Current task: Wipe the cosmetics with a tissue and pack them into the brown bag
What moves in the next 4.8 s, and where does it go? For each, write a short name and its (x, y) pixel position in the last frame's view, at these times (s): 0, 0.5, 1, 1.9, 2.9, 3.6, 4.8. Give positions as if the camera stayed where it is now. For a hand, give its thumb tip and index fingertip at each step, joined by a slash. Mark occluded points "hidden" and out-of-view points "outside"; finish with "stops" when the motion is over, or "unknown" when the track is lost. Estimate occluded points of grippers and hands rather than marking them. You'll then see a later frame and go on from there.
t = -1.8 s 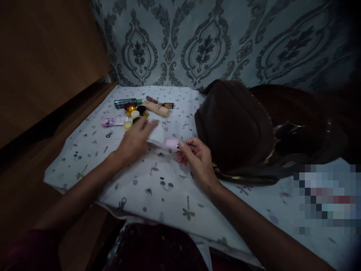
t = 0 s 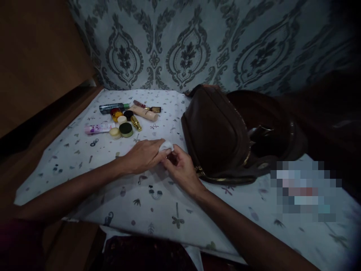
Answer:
pink tube with silver cap: (149, 152) (148, 153) (148, 150) (155, 149) (143, 161) (144, 160) (155, 153)
white tissue: (165, 148) (134, 142) (133, 139) (147, 149) (117, 153) (128, 153) (147, 142)
left hand: (170, 149)/(163, 153) (140, 143)/(126, 152) (137, 139)/(127, 150) (151, 153)/(145, 151) (124, 156)/(121, 153) (138, 157)/(132, 158) (140, 150)/(144, 135)
right hand: (158, 157)/(166, 158) (160, 154)/(162, 147) (164, 148)/(164, 147) (162, 151)/(165, 147) (160, 157)/(161, 148) (157, 161)/(159, 150) (163, 154)/(174, 150)

